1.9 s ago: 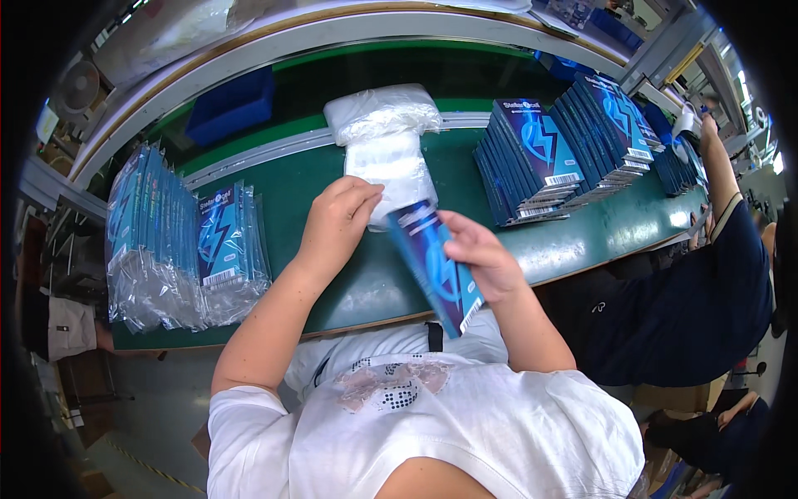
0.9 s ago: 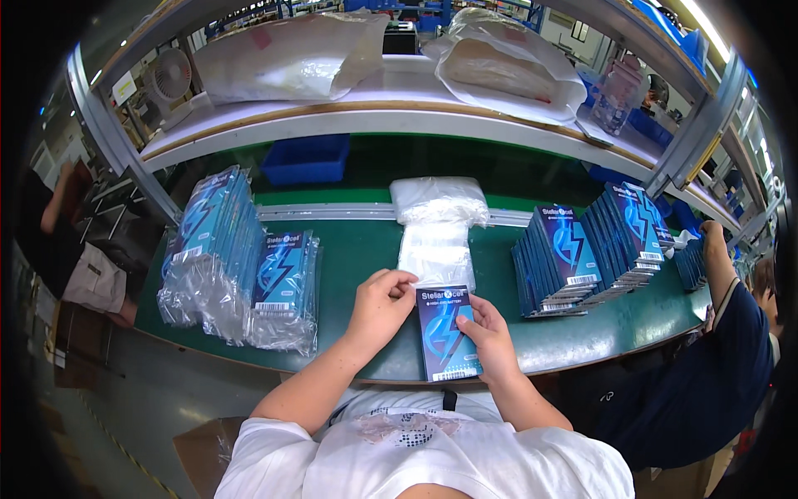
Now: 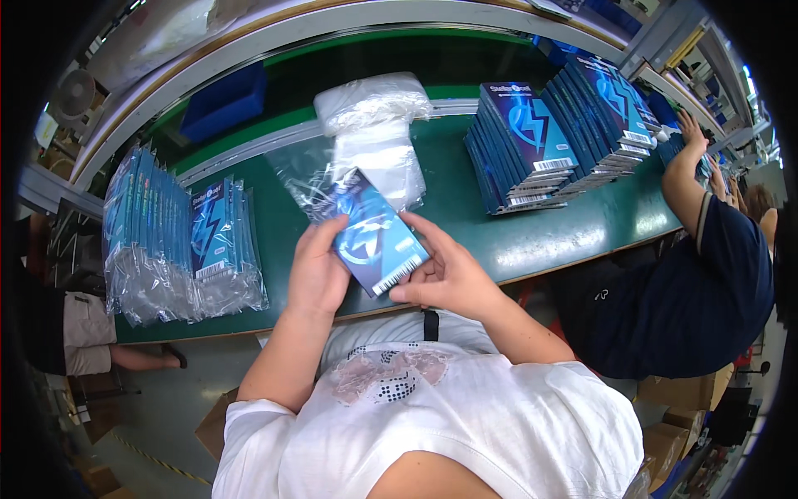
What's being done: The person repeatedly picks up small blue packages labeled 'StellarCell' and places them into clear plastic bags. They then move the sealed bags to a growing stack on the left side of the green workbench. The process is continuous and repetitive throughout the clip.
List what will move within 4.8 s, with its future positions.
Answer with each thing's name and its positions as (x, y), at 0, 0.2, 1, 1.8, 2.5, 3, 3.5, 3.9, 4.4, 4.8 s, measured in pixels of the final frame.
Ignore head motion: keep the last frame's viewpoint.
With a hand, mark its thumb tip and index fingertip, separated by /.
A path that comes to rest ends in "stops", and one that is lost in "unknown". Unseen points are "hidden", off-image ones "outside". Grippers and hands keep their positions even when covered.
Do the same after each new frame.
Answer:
blue StellarCell package: (373, 235) (396, 179) (206, 235) stops
blue StellarCell package: (531, 126) (531, 126) (531, 126) (506, 123) (398, 241) (405, 235) (394, 242) (372, 238) (379, 137) (367, 204)
clear plastic bag: (332, 197) (400, 201) (209, 255) stops
clear plastic bag: hidden hidden (361, 176) (380, 170) (364, 169) (367, 167) (373, 179) (361, 180) (394, 166) (362, 218)
left hand: (345, 221)/(352, 203) (406, 271)/(422, 256) (221, 252)/(210, 221) (351, 206)/(360, 195) (351, 196)/(354, 187) (353, 221)/(363, 206) (374, 213)/(371, 213) (361, 211)/(363, 198) (385, 261)/(396, 229) (320, 251)/(334, 219)
right hand: (396, 276)/(396, 236) (425, 246)/(415, 204) (381, 289)/(361, 270) (495, 144)/(511, 102) (393, 213)/(374, 199) (407, 210)/(415, 182) (404, 226)/(430, 173) (385, 220)/(392, 212) (425, 199)/(418, 164) (353, 330)/(312, 318)

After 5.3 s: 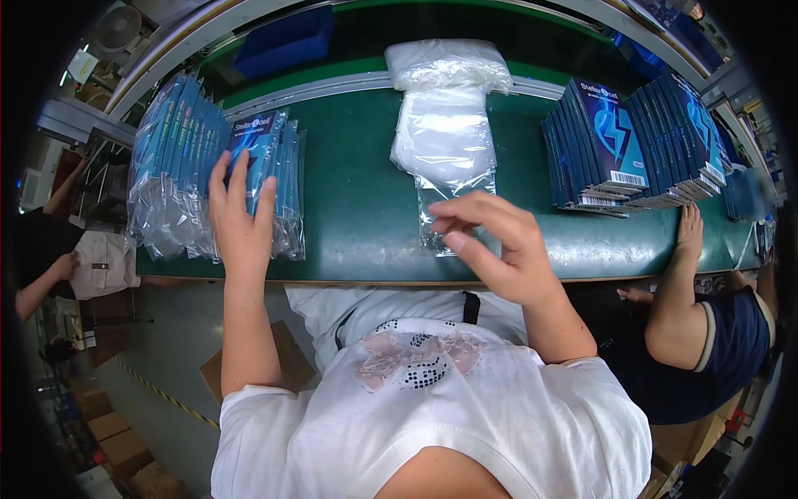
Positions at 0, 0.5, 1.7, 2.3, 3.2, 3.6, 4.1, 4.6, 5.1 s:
blue StellarCell package: (614, 133) (614, 133) (448, 263) (455, 244) (457, 235) (447, 225) (524, 202) (385, 155) (249, 150)
clear plastic bag: (454, 200) (454, 200) (452, 155) (446, 154) (450, 171) (434, 166) (523, 221) (376, 177) (251, 174)
left hand: (268, 181)/(245, 154) (362, 222)/(359, 206) (427, 198)/(432, 193) (410, 194)/(411, 190) (417, 235)/(424, 219) (439, 209)/(438, 181) (463, 230)/(484, 224) (387, 214)/(376, 145) (278, 169)/(242, 140)
right hand: (456, 236)/(439, 212) (584, 174)/(587, 150) (475, 244)/(444, 215) (468, 229)/(467, 189) (471, 222)/(480, 199) (461, 230)/(459, 229) (553, 201)/(541, 198) (434, 303)/(412, 306) (469, 229)/(463, 224)

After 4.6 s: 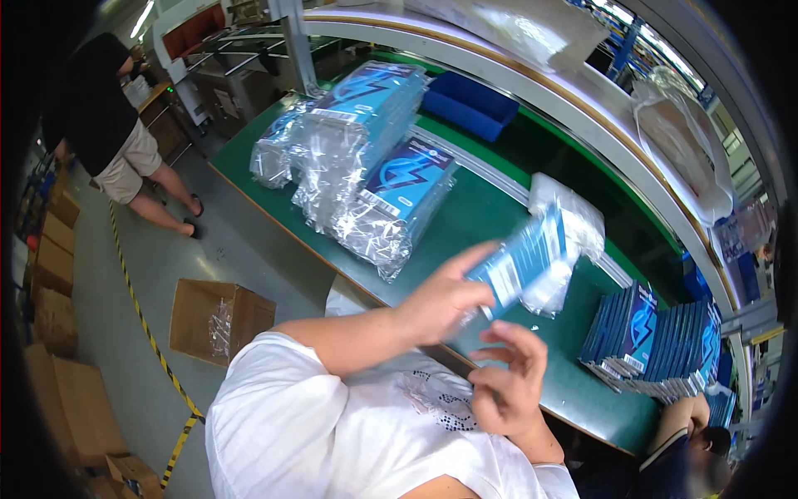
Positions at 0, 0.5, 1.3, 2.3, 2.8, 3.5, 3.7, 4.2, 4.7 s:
blue StellarCell package: (520, 261) (418, 171) (411, 167) stops
blue StellarCell package: (640, 327) (640, 327) (636, 316) (557, 348) (526, 322) (534, 324) (516, 333) (506, 328) (527, 315)
clear plastic bag: (509, 271) (408, 190) (400, 182) stops
clear plastic bag: hidden (540, 264) (543, 269) (549, 273) (552, 261) (553, 264) (555, 267) (551, 267) (552, 275)
left hand: (496, 299)/(510, 246) (423, 202)/(417, 159) (500, 278)/(515, 278) (524, 278)/(537, 272) (514, 263)/(523, 258) (515, 261)/(520, 255) (522, 269)/(525, 266) (515, 268)/(518, 265) (512, 296)/(518, 282)
right hand: (480, 378)/(472, 371) (524, 342)/(524, 337) (615, 308)/(647, 297) (579, 331)/(557, 315) (549, 306)/(536, 287) (555, 310)/(557, 288) (540, 317)/(522, 286) (524, 312)/(524, 287) (544, 310)/(541, 316)

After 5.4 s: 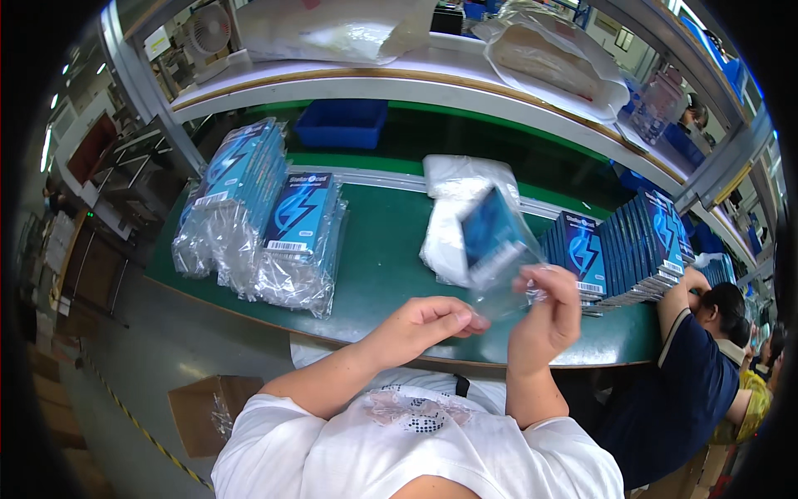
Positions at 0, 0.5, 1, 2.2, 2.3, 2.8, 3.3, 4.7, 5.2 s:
blue StellarCell package: (496, 237) (422, 267) (307, 208) (296, 209) (296, 209) (296, 209) (296, 209) (296, 209) hidden
blue StellarCell package: (583, 253) (583, 253) (583, 253) (463, 322) (464, 322) (467, 305) (467, 312) (479, 300) (314, 184)
clear plastic bag: (501, 256) (411, 280) (301, 226) (291, 228) (291, 228) (291, 228) (291, 228) (291, 228) hidden
clear plastic bag: hidden hidden (467, 244) (475, 240) (475, 240) (472, 236) (470, 238) (472, 315) (309, 199)
left hand: (462, 311)/(479, 318) (389, 279)/(406, 242) (338, 243)/(333, 202) (440, 263)/(449, 253) (439, 262)/(449, 252) (435, 260)/(438, 254) (431, 259)/(433, 254) (437, 283)/(470, 291) (306, 224)/(298, 177)
right hand: (535, 289)/(534, 271) (423, 370)/(409, 331) (491, 306)/(485, 291) (481, 303)/(456, 280) (480, 303)/(453, 281) (480, 288)/(462, 263) (477, 295)/(468, 271) (470, 319)/(459, 313) (434, 331)/(423, 300)

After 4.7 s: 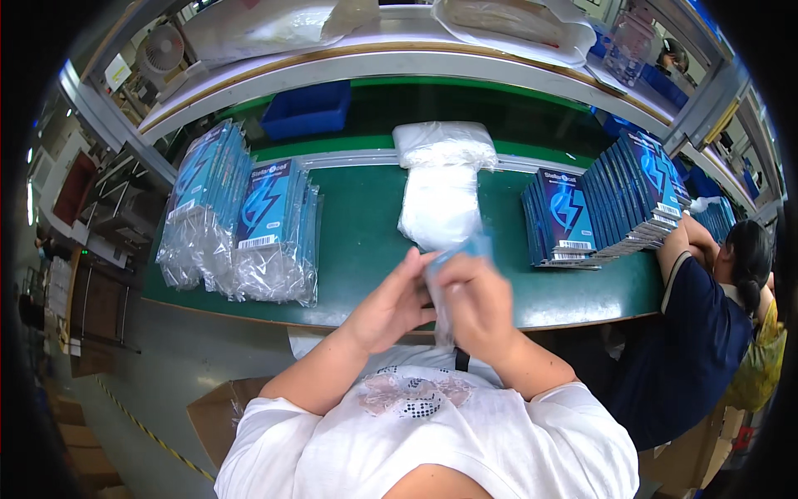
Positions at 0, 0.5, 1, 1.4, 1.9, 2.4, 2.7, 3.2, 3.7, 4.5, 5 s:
blue StellarCell package: (459, 264) (274, 174) (269, 197) (269, 197) (269, 197) (269, 197) (269, 197) (269, 197) (269, 197) hidden hidden
blue StellarCell package: (566, 210) (566, 210) (566, 210) (533, 205) (457, 309) (461, 291) (458, 269) (449, 215) (428, 242) (264, 195) (264, 195)
blue StellarCell package: hidden hidden hidden hidden (563, 213) (563, 213) (563, 213) (563, 213) (563, 213) (563, 213) (537, 211)
clear plastic bag: (453, 282) (272, 190) (267, 216) (267, 216) (267, 216) (267, 216) (267, 216) (267, 216) (267, 216) hidden hidden
clear plastic bag: (440, 206) (440, 206) (440, 206) (443, 212) (446, 211) (443, 211) (457, 215) (450, 227) (411, 261) (262, 213) (262, 213)
left hand: (415, 253)/(453, 256) (273, 215)/(258, 170) (395, 239)/(402, 208) (415, 240)/(424, 233) (424, 246)/(428, 239) (414, 249)/(417, 238) (427, 263)/(423, 248) (448, 271)/(466, 264) (402, 266)/(414, 228) (345, 215)/(344, 195) (417, 236)/(424, 228)
right hand: (451, 286)/(437, 282) (417, 303)/(399, 273) (562, 193)/(584, 178) (527, 226)/(548, 188) (467, 282)/(447, 261) (471, 271)/(467, 253) (472, 261)/(475, 270) (461, 271)/(479, 211) (404, 354)/(377, 312) (544, 200)/(554, 181) (526, 229)/(556, 193)

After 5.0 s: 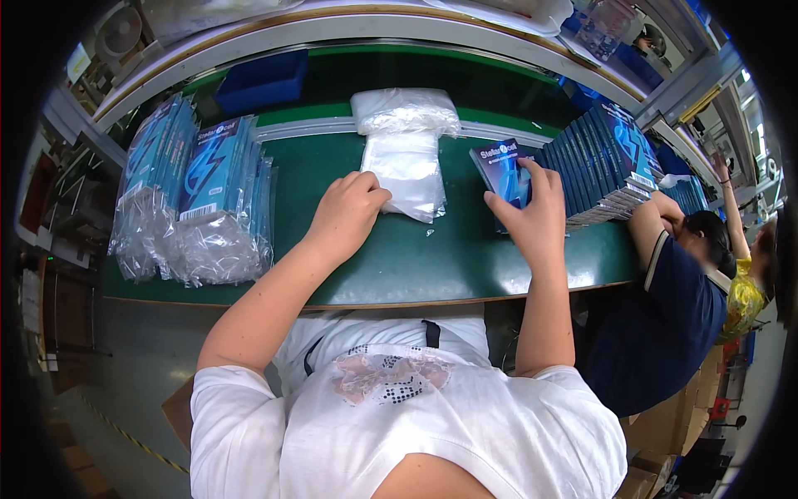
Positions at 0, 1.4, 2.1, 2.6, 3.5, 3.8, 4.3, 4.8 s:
blue StellarCell package: (504, 178) (405, 241) (453, 252) (222, 130) (206, 164) stops
blue StellarCell package: hidden (531, 191) (531, 191) (531, 191) (509, 179) (506, 217) (443, 278) (425, 289)
clear plastic bag: (404, 175) (398, 188) (433, 269) (217, 149) (204, 186) stops
left hand: (376, 206)/(384, 197) (392, 220)/(395, 215) (389, 227)/(430, 247) (213, 174)/(208, 128) (375, 208)/(387, 200) (377, 209)/(391, 196) (373, 215)/(383, 206) (379, 213)/(383, 205)
right hand: (492, 197)/(524, 161) (421, 235)/(431, 248) (417, 267)/(406, 264) (409, 284)/(394, 256) (496, 196)/(517, 167) (525, 191)/(492, 187) (453, 253)/(430, 233) (435, 267)/(406, 241)

